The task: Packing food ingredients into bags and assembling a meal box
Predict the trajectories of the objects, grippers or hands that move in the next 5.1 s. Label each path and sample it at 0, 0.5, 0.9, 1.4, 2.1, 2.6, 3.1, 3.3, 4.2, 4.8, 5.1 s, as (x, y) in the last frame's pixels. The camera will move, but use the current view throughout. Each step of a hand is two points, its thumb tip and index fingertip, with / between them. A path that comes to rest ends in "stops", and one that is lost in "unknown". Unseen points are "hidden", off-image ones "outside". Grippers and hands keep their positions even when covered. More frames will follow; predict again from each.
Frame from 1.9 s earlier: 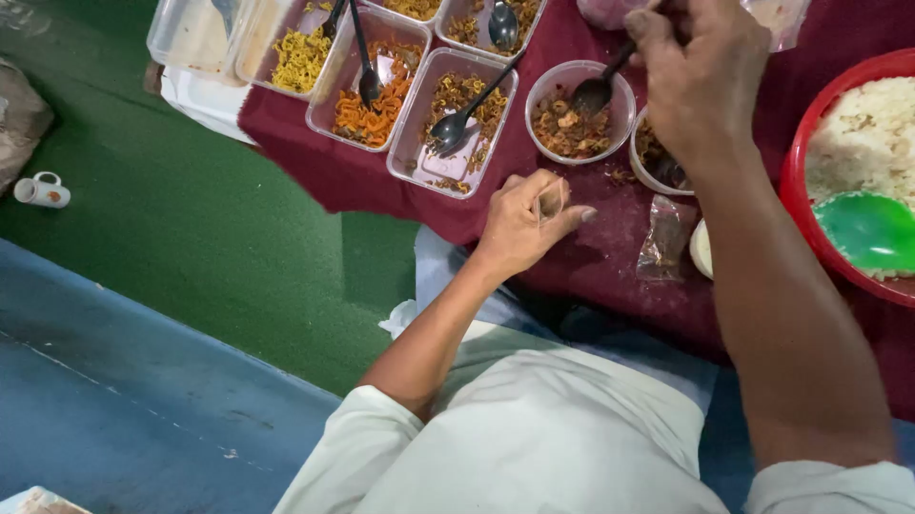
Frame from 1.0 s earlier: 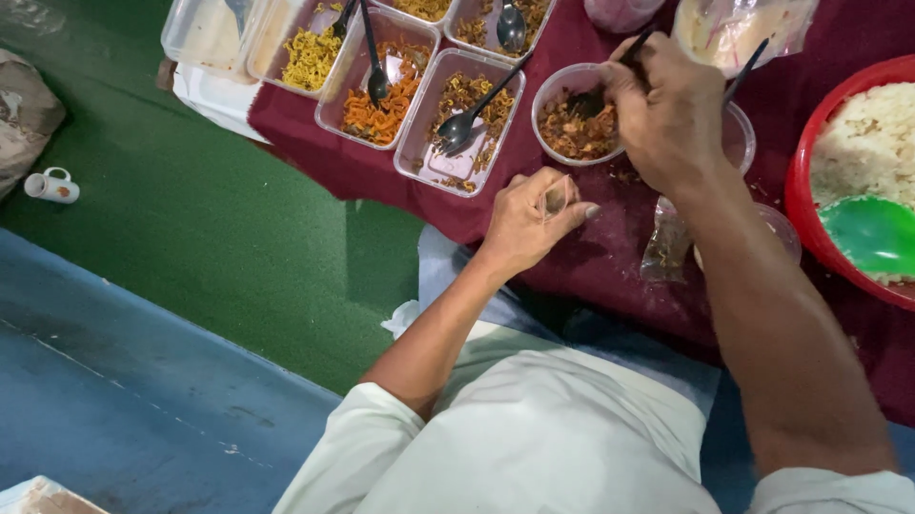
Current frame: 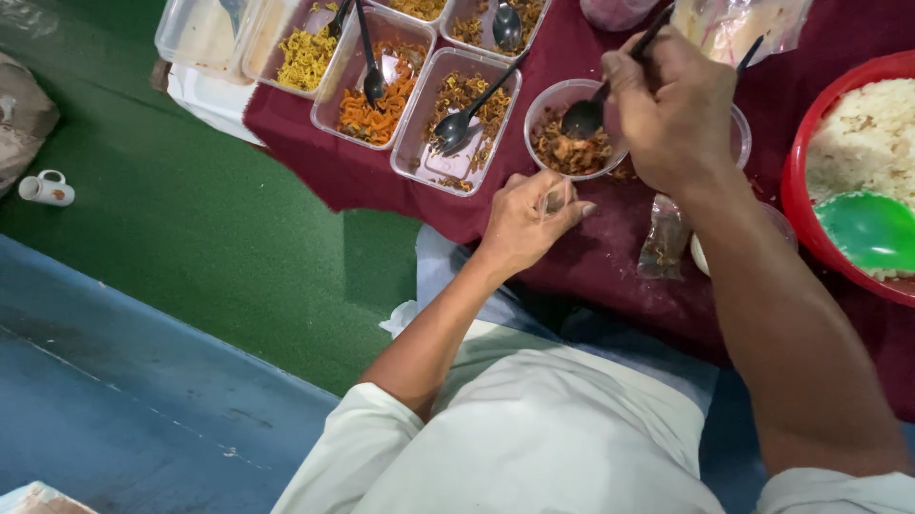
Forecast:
black plastic spork: (603, 91) (596, 93) (597, 98) (593, 112) (637, 103) (619, 139) (610, 145) (598, 153) (579, 182) (601, 183) (592, 184)
left hand: (588, 206)/(556, 212) (588, 209)/(557, 211) (586, 209)/(557, 213) (587, 209)/(564, 207) (595, 208)/(552, 212) (591, 200)/(546, 206) (590, 201)/(553, 198) (589, 206)/(557, 178) (583, 209)/(556, 199) (594, 212)/(551, 206) (586, 215)/(548, 211)
right hand: (610, 57)/(617, 62) (597, 66)/(603, 73) (609, 60)/(614, 72) (606, 75)/(613, 89) (660, 47)/(661, 68) (636, 89)/(647, 99) (621, 100)/(629, 122) (606, 114)/(619, 124) (571, 179)/(580, 182) (607, 170)/(619, 173) (590, 177)/(601, 167)

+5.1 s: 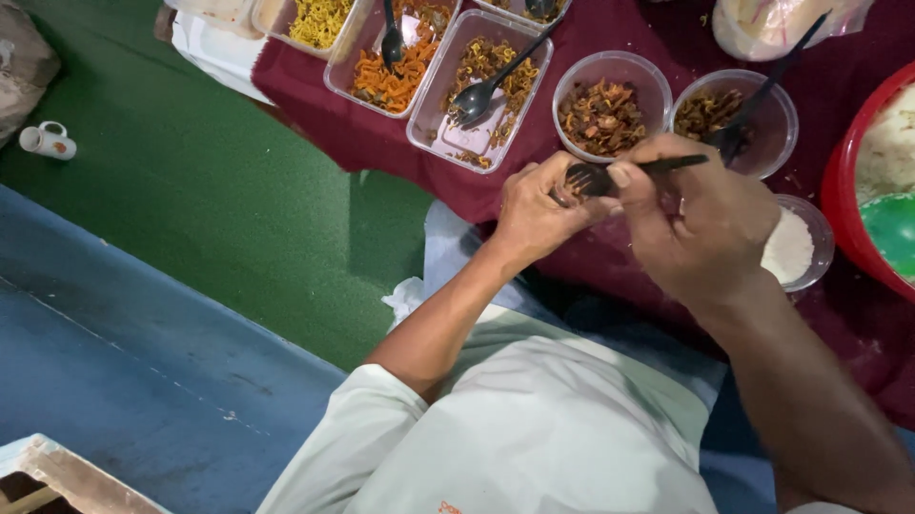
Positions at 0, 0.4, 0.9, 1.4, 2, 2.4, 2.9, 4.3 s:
black plastic spork: (629, 171) (630, 167) (666, 86) (637, 90) (639, 100) (653, 92) (656, 93) (675, 96)
right hand: (628, 163)/(641, 152) (632, 159)/(649, 158) (683, 62)/(694, 65) (646, 61)/(658, 58) (650, 60)/(651, 75) (666, 51)/(677, 62) (672, 54)/(679, 60) (699, 40)/(701, 61)

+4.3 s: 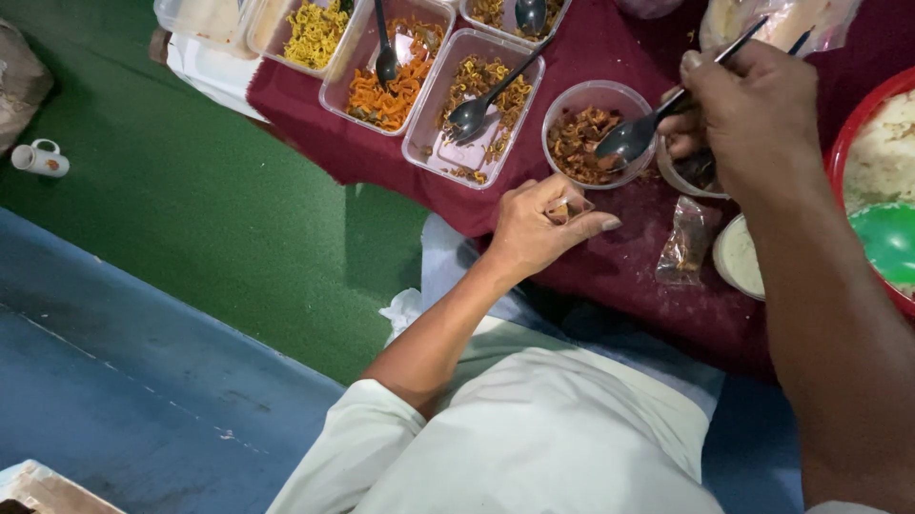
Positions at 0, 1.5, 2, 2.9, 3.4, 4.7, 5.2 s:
black plastic spork: (662, 111) (611, 184) (624, 188) (612, 114) (613, 126) (641, 117) (670, 121)
right hand: (683, 57)/(686, 78) (606, 183)/(623, 172) (625, 178)/(636, 175) (618, 89)/(631, 95) (624, 86)/(629, 101) (659, 76)/(655, 87) (692, 71)/(695, 92)

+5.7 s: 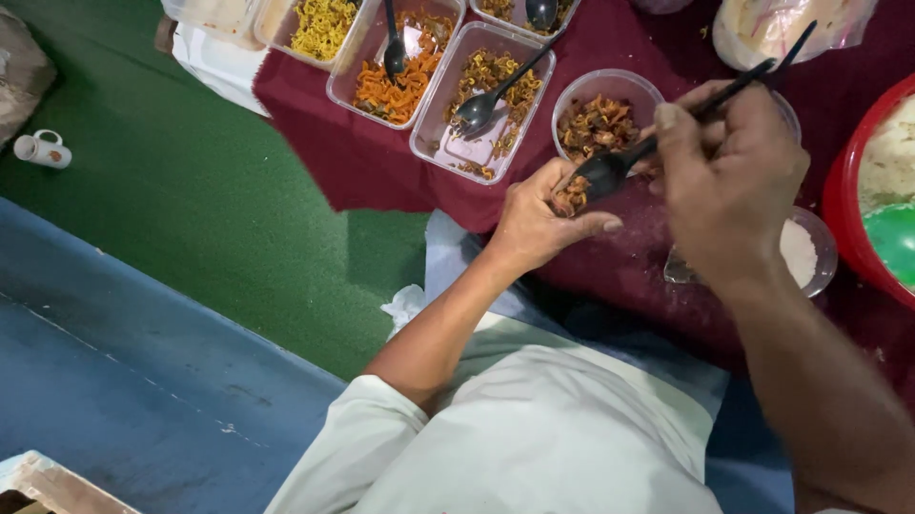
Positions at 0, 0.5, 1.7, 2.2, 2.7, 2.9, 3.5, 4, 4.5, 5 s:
black plastic spork: (646, 146) (629, 182) (629, 185) (670, 176) (617, 189) (622, 191) (667, 164) (619, 98) (605, 95) (617, 104)
right hand: (665, 105)/(676, 109) (626, 174)/(630, 173) (631, 174)/(632, 174) (679, 168)/(697, 164) (620, 187)/(628, 178) (620, 185)/(623, 183) (672, 154)/(689, 152) (622, 80)/(638, 90) (614, 73)/(634, 101) (632, 72)/(639, 83)

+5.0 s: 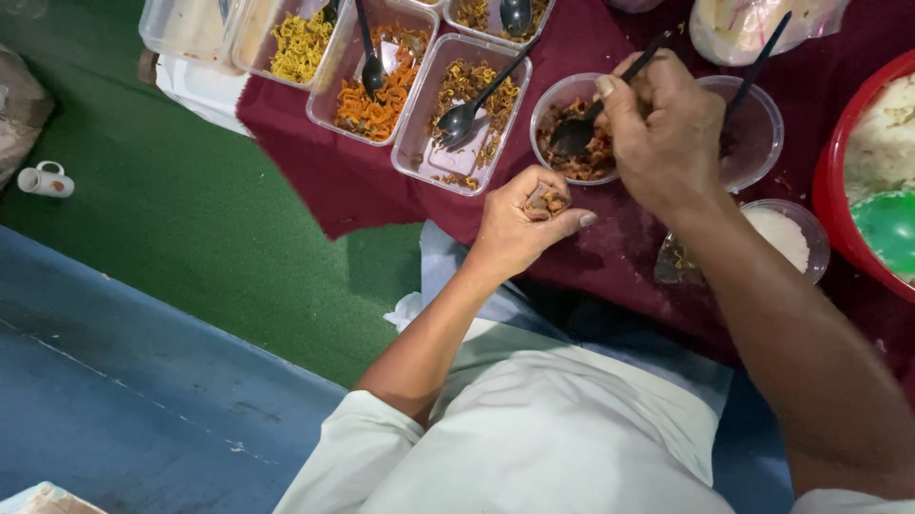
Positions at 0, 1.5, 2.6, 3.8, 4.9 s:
black plastic spork: (595, 109) (609, 109) (617, 148) (617, 171) (642, 99)
left hand: (592, 215)/(562, 204) (593, 215)/(566, 202) (589, 221)/(565, 180) (584, 227)/(558, 201) (593, 215)/(571, 190)
right hand: (607, 76)/(615, 86) (630, 68)/(633, 78) (643, 112)/(650, 117) (617, 164)/(635, 149) (622, 210)/(632, 190)

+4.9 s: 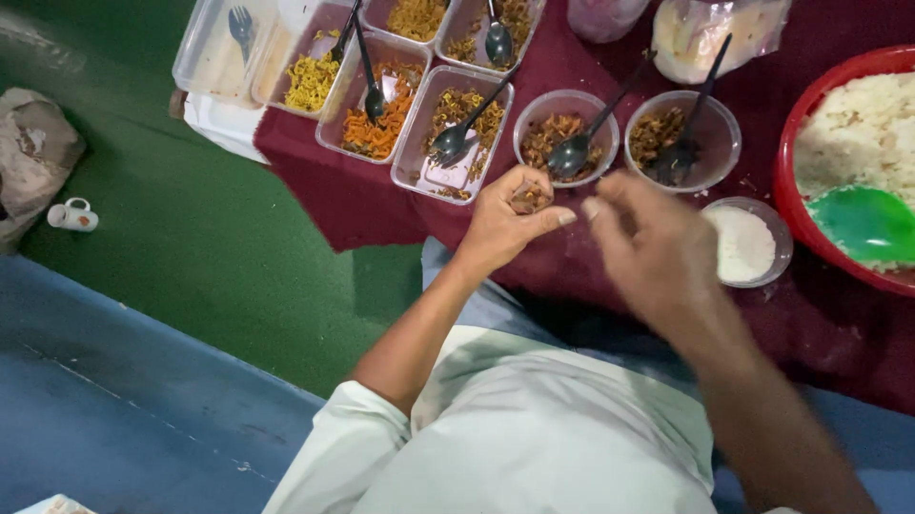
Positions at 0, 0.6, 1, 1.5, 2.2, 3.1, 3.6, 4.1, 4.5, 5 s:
small clear plastic bag: (529, 197) (525, 192) (558, 218) (580, 233) (590, 226) (610, 226) (610, 231) (603, 237) (621, 232) (624, 244)
left hand: (571, 215)/(551, 193) (576, 207)/(544, 178) (610, 221)/(572, 188) (593, 230)/(591, 208) (620, 255)/(594, 168) (594, 215)/(600, 209) (595, 219)/(605, 214) (592, 214)/(597, 218) (602, 213)/(611, 217) (621, 232)/(618, 216)
right hand: (593, 205)/(601, 187) (599, 289)/(601, 271) (597, 245)/(612, 234) (596, 247)/(601, 245) (621, 231)/(614, 231) (637, 223)/(637, 217) (651, 227)/(645, 225) (636, 235)/(632, 230) (652, 239)/(683, 209) (649, 242)/(643, 236)

